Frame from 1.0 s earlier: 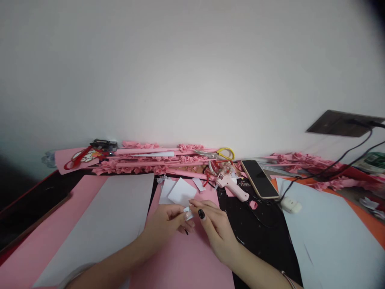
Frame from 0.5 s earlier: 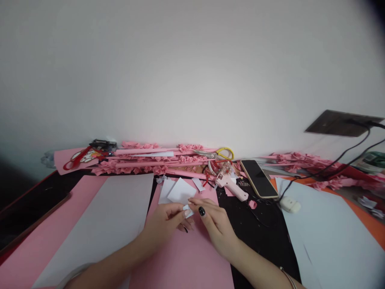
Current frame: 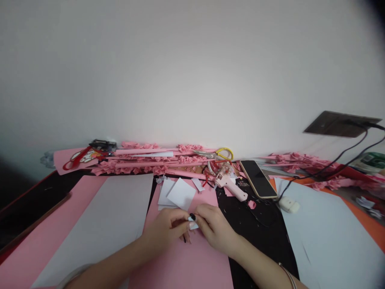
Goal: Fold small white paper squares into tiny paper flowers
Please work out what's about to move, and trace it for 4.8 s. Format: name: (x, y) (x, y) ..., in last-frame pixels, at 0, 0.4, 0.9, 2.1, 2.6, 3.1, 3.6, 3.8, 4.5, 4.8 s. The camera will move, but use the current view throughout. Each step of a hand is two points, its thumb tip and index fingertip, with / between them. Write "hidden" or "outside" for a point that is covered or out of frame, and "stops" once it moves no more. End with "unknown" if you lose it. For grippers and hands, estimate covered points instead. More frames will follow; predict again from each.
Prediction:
small white folded paper flower: (192, 222) (189, 215) (189, 210) (188, 213) (189, 213) (190, 214) (191, 218) stops
left hand: (194, 224)/(193, 231) (189, 216)/(192, 219) (188, 211)/(195, 210) (185, 213)/(183, 216) (185, 213)/(184, 213) (189, 222)/(187, 218) (190, 227)/(187, 224) (189, 228)/(187, 224) (188, 224)/(187, 228) (184, 224)/(186, 228)
right hand: (195, 215)/(198, 227) (196, 212)/(198, 214) (198, 210)/(195, 213) (197, 213)/(190, 218) (196, 211)/(190, 215) (197, 216)/(200, 223) (197, 223)/(198, 230) (198, 223)/(199, 230) (199, 226)/(199, 233) (200, 227)/(199, 233)

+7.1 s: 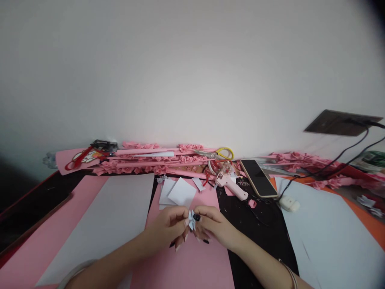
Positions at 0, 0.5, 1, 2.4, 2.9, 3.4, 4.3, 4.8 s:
left hand: (191, 220)/(187, 229) (192, 224)/(187, 231) (192, 222)/(189, 230) (192, 217)/(184, 225) (194, 219)/(185, 228) (195, 221)/(187, 229) (196, 216)/(191, 238) (197, 219)/(195, 231)
right hand: (196, 218)/(196, 227) (191, 219)/(197, 227) (193, 216)/(198, 227) (196, 215)/(188, 210) (196, 218)/(193, 224) (195, 217)/(201, 231) (197, 215)/(206, 225) (198, 214)/(207, 225)

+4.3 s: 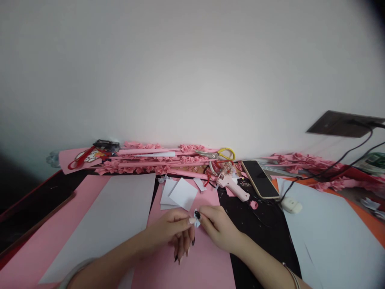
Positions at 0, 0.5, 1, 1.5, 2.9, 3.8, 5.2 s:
small white folded paper flower: (197, 219) (197, 218) (196, 223) (194, 218) (192, 212) (191, 211) (184, 203)
left hand: (198, 217)/(192, 239) (198, 220)/(196, 232) (198, 227)/(192, 232) (197, 219)/(189, 224) (193, 217)/(187, 213) (191, 215)/(196, 210) (185, 208)/(185, 200)
right hand: (198, 215)/(207, 226) (200, 214)/(208, 226) (197, 217)/(206, 230) (198, 216)/(202, 228) (199, 216)/(203, 224) (200, 215)/(198, 220) (231, 189)/(236, 176)

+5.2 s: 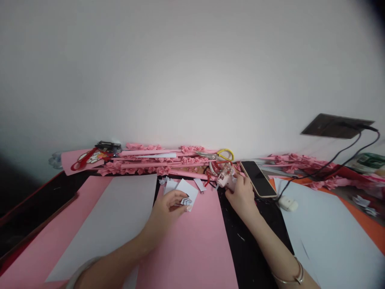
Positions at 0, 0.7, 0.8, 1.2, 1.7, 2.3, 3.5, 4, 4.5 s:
small white folded paper flower: (186, 201) (185, 200) (185, 200) (187, 203) (187, 203) (187, 203) (188, 201) (191, 207) (194, 213)
pink hot glue gun: (229, 181) (232, 183) (222, 192) (214, 199) (212, 200) (212, 201) (230, 178) (231, 184) (231, 184)
left hand: (187, 206)/(188, 198) (187, 204)/(188, 196) (187, 204)/(188, 195) (188, 207)/(188, 200) (189, 207)/(188, 204) (188, 208)/(189, 205) (189, 206)/(189, 201) (192, 212)/(196, 205) (194, 219)/(200, 209)
right hand: (231, 188)/(235, 176) (228, 190)/(227, 185) (221, 201)/(221, 198) (213, 208)/(211, 204) (210, 208)/(203, 201) (212, 208)/(204, 202) (231, 186)/(234, 174) (219, 198)/(212, 189) (204, 216)/(198, 213)

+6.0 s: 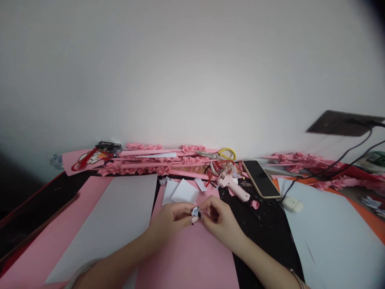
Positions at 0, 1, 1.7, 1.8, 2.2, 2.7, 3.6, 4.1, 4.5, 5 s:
small white folded paper flower: (196, 213) (195, 213) (195, 214) (194, 213) (193, 210) (194, 215) (195, 213) (194, 210) (193, 206) (192, 205)
left hand: (196, 221)/(203, 210) (195, 214)/(203, 207) (195, 221)/(196, 214) (195, 219)/(195, 213) (194, 214)/(193, 209) (194, 220)/(195, 215) (197, 220)/(198, 214) (195, 215)/(198, 211) (193, 209)/(198, 205) (193, 210)/(195, 202)
right hand: (205, 215)/(202, 214) (205, 215)/(202, 215) (204, 217)/(200, 215) (204, 217)/(199, 214) (203, 214)/(199, 212) (204, 217)/(201, 216) (204, 217)/(201, 216) (204, 217)/(200, 213) (211, 203)/(205, 203) (210, 204)/(204, 205)

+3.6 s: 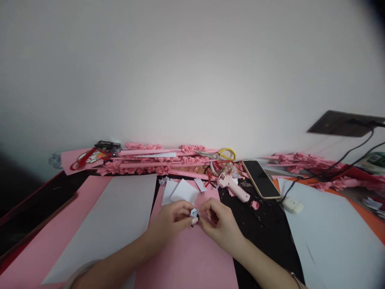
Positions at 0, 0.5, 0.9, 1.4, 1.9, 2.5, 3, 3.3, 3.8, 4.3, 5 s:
small white folded paper flower: (194, 214) (193, 210) (192, 207) (192, 206) (193, 211) (192, 211) (193, 210) (192, 210) (192, 211) (193, 211) (195, 218)
left hand: (196, 221)/(197, 215) (195, 216)/(197, 211) (193, 210)/(197, 206) (192, 210)/(195, 202) (195, 217)/(196, 211) (195, 217)/(196, 210) (194, 217)/(196, 210) (194, 216)/(197, 209) (195, 217)/(196, 210) (195, 218)/(197, 210) (196, 226)/(195, 218)
right hand: (203, 218)/(201, 217) (204, 218)/(199, 214) (211, 204)/(205, 204) (209, 205)/(204, 206) (207, 208)/(201, 208) (208, 207)/(201, 210) (209, 208)/(200, 204) (209, 207)/(199, 208) (210, 211)/(200, 207) (208, 205)/(208, 218) (199, 214)/(203, 218)

